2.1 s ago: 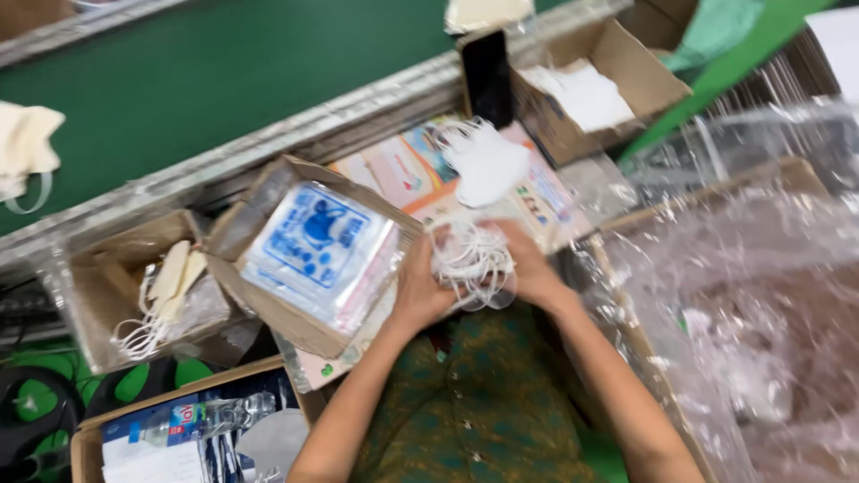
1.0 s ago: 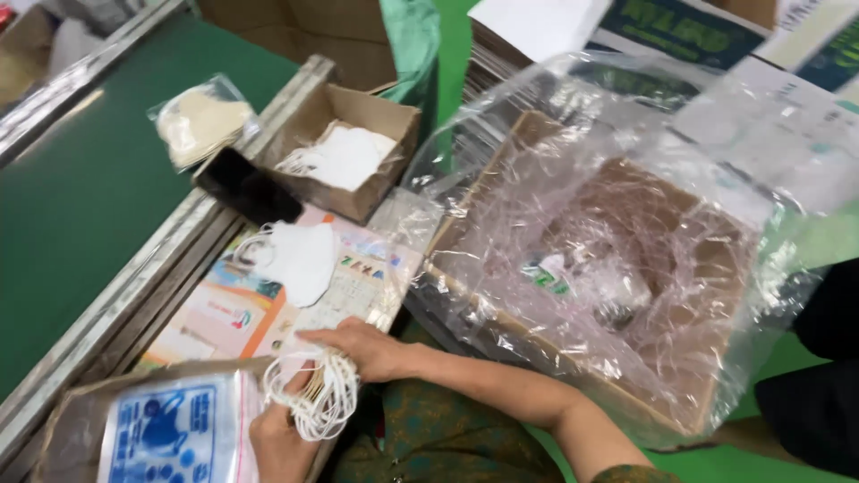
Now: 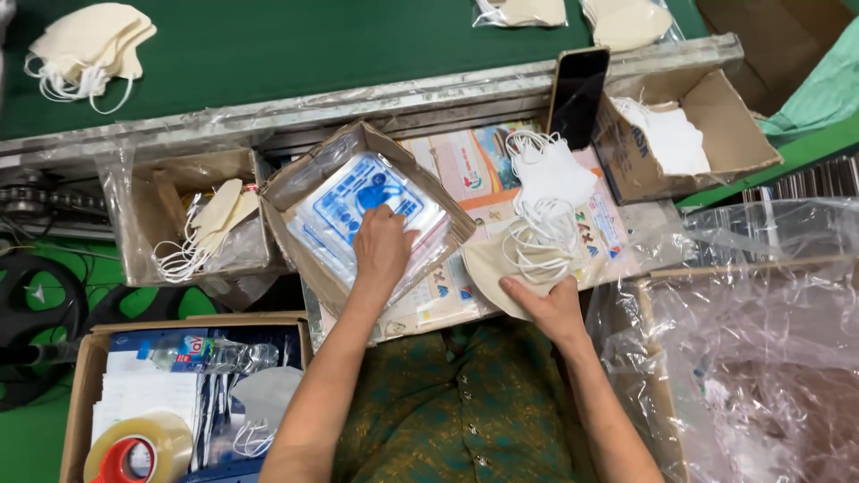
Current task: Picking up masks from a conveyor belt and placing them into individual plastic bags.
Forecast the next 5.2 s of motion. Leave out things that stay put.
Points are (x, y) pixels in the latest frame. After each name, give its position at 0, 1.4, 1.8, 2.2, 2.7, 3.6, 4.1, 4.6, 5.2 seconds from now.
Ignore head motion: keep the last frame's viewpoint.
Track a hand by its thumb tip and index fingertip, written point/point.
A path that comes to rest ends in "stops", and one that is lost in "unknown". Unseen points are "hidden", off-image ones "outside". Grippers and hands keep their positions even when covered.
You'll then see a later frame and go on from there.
stack of cream masks: (517, 262) (545, 212) (525, 262) (534, 255) (525, 266) (510, 287) (530, 314) (526, 266) (530, 303)
clear printed plastic bag: (372, 208) (482, 231) (524, 221) (513, 250) (509, 258) (502, 271) (535, 297) (530, 252) (535, 285)
left hand: (406, 228)/(401, 228) (491, 249)/(470, 199) (526, 268)/(534, 220) (517, 298)/(512, 207) unknown
right hand: (506, 285)/(514, 264) (542, 248)/(543, 224) (588, 252)/(577, 225) (576, 288)/(582, 271) unknown

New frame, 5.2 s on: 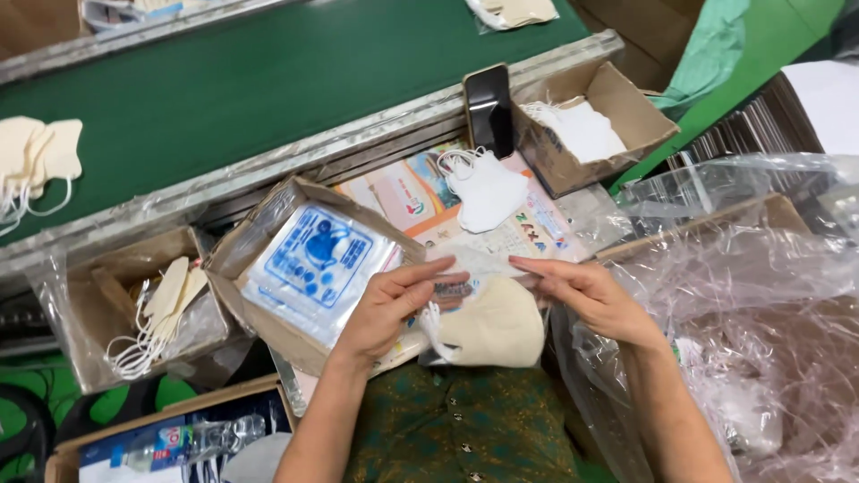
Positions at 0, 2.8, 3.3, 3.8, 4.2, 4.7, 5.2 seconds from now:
stack of cream masks: (486, 325) (546, 12) stops
clear printed plastic bag: (483, 309) (549, 12) stops
stack of cream masks: (36, 158) (460, 259) (501, 292) (483, 246) (450, 294) (450, 302) (459, 316)
left hand: (432, 286)/(449, 257) (424, 272)/(434, 245) (478, 302)/(467, 264) (460, 339)/(450, 284) (443, 325)/(433, 298) (472, 324)/(423, 266) (458, 332)/(449, 292)
right hand: (545, 281)/(517, 263) (794, 323)/(813, 309) (505, 293)/(514, 245) (516, 255)/(523, 233) (505, 295)/(558, 216) (454, 318)/(451, 281) (448, 319)/(440, 271)

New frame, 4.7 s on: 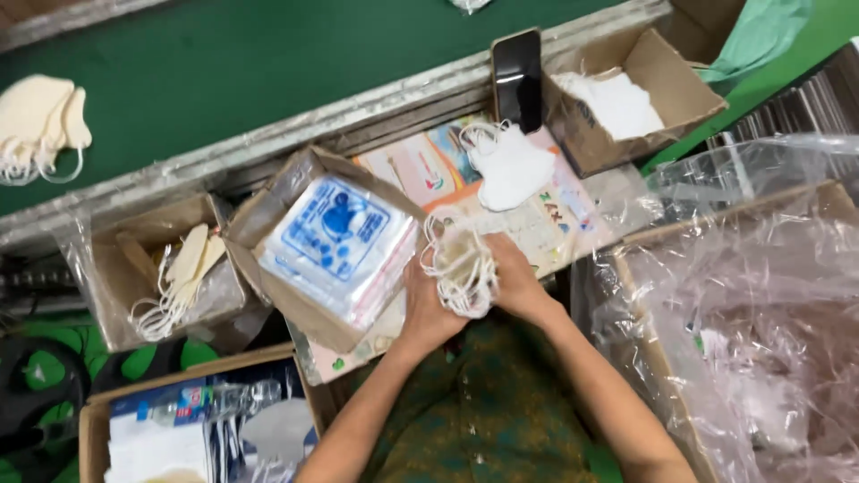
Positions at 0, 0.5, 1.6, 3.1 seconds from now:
stack of cream masks: (463, 268) (471, 282) (451, 254) hidden
left hand: (485, 291)/(438, 230) (469, 298)/(462, 257) (388, 230)/(387, 226) (433, 241)/(434, 224)
right hand: (467, 284)/(465, 247) (460, 286)/(455, 237) (448, 273)/(453, 241) (446, 209)/(426, 190)

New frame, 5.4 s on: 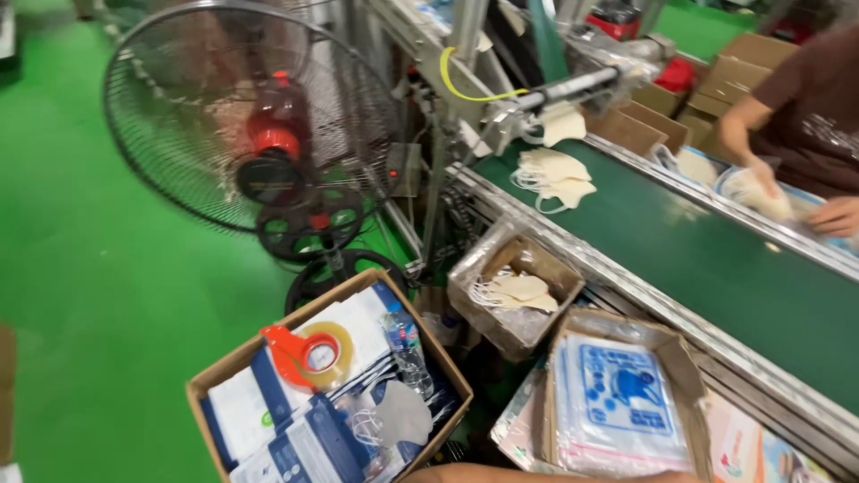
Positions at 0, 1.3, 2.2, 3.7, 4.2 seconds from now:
stack of cream masks: (553, 176) (553, 176) (630, 207) outside outside
left hand: outside outside (717, 275)/(728, 200) outside outside
right hand: (827, 139)/(817, 180) outside outside outside outside

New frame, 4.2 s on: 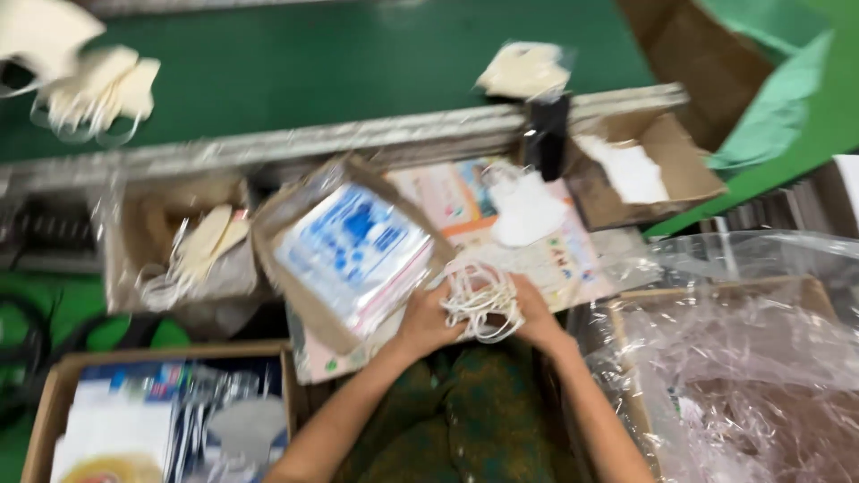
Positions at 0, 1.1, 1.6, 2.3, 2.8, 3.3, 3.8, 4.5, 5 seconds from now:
stack of cream masks: (479, 298) (451, 279) (437, 294) (446, 284) (488, 300) (530, 328) (553, 310) (555, 310) (530, 326)
clear printed plastic bag: (352, 241) (337, 239) (438, 249) (450, 280) (487, 280) (522, 305) (539, 295) (547, 294) (527, 316)
left hand: (467, 321)/(465, 279) (390, 239)/(389, 237) (439, 271)/(434, 239) (452, 315)/(449, 288) (487, 279)/(495, 243) (522, 306)/(532, 243) (532, 289)/(536, 227) (549, 290)/(553, 229) (476, 268)/(502, 255)
right hand: (482, 316)/(477, 285) (448, 295)/(461, 261) (465, 261)/(467, 226) (469, 302)/(465, 284) (512, 257)/(510, 246) (548, 247)/(554, 240) (780, 479)/(785, 416) (598, 291)/(585, 264) (599, 305)/(585, 282)

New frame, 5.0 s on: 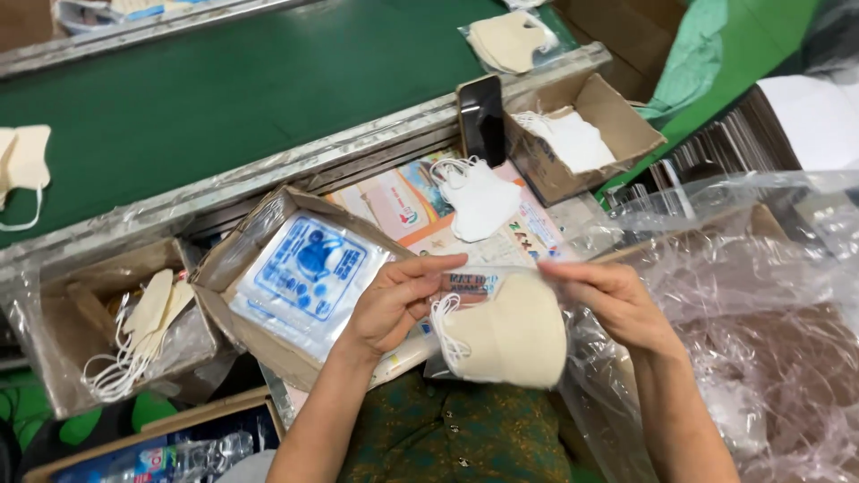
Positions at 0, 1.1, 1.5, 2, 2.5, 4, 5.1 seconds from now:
stack of cream masks: (503, 330) (349, 80) stops
clear printed plastic bag: (499, 317) (354, 79) stops
stack of cream masks: (21, 164) (21, 164) (21, 164) (21, 164) (0, 173) (465, 249) (471, 321)
left hand: (437, 281)/(461, 262) (176, 148)/(147, 126) (185, 139)/(163, 113) (152, 141)/(81, 83) (108, 151)/outside (464, 298)/(451, 274) (466, 354)/(480, 328)
right hand: (568, 288)/(550, 268) (419, 199)/(412, 195) (435, 224)/(428, 224) (449, 226)/(444, 225) (467, 230)/(466, 228) (505, 274)/(530, 238) (459, 334)/(453, 297)

